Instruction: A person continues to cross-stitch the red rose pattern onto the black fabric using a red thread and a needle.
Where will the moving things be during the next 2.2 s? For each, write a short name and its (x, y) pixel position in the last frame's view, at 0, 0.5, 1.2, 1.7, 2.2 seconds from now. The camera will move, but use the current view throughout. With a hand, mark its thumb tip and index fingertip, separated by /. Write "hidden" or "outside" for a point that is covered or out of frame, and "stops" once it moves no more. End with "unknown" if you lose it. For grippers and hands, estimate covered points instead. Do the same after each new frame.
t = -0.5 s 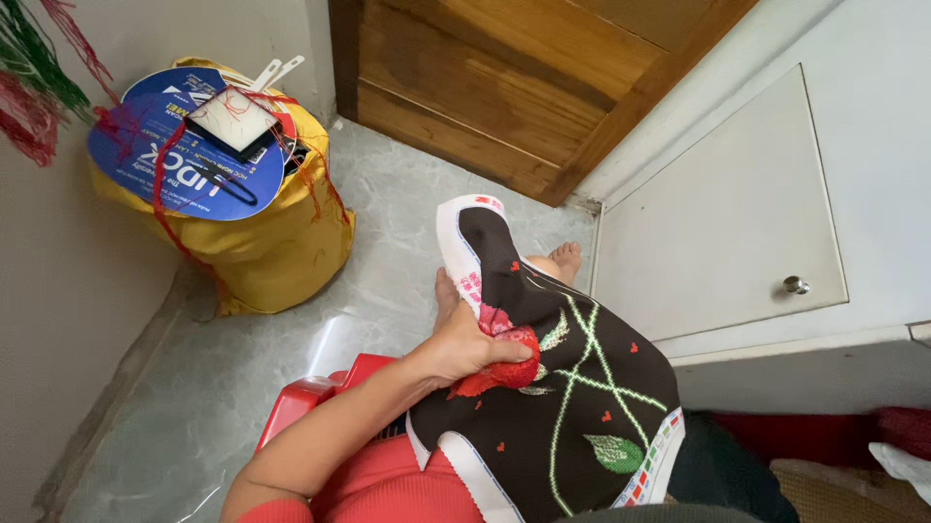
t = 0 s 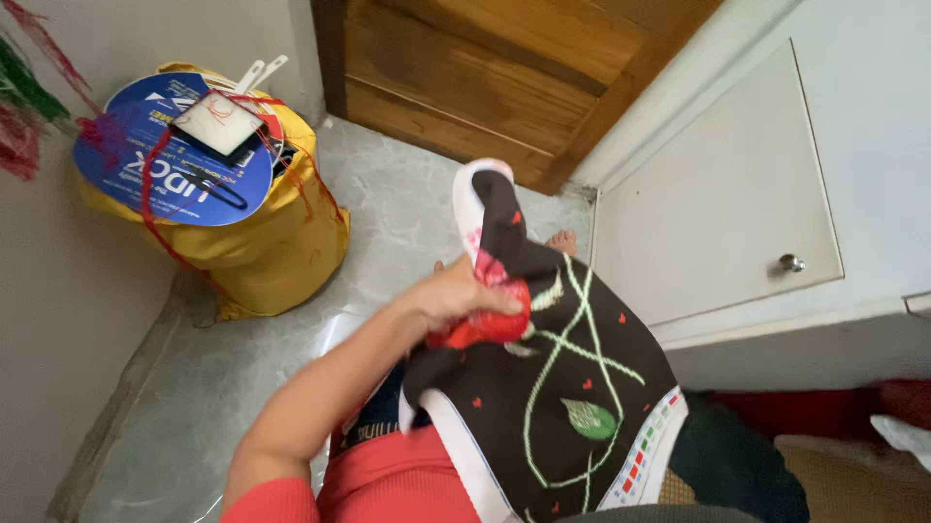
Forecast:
black cross-stitch fabric with rose pattern: (535, 363) (524, 311) (505, 318) stops
needle with red thread: hidden hidden (544, 298) (572, 310) (714, 318)
left hand: (541, 314)/(533, 280) (544, 277)/(549, 247) (534, 297)/(537, 271) (533, 300)/(531, 269) (523, 314)/(531, 268)

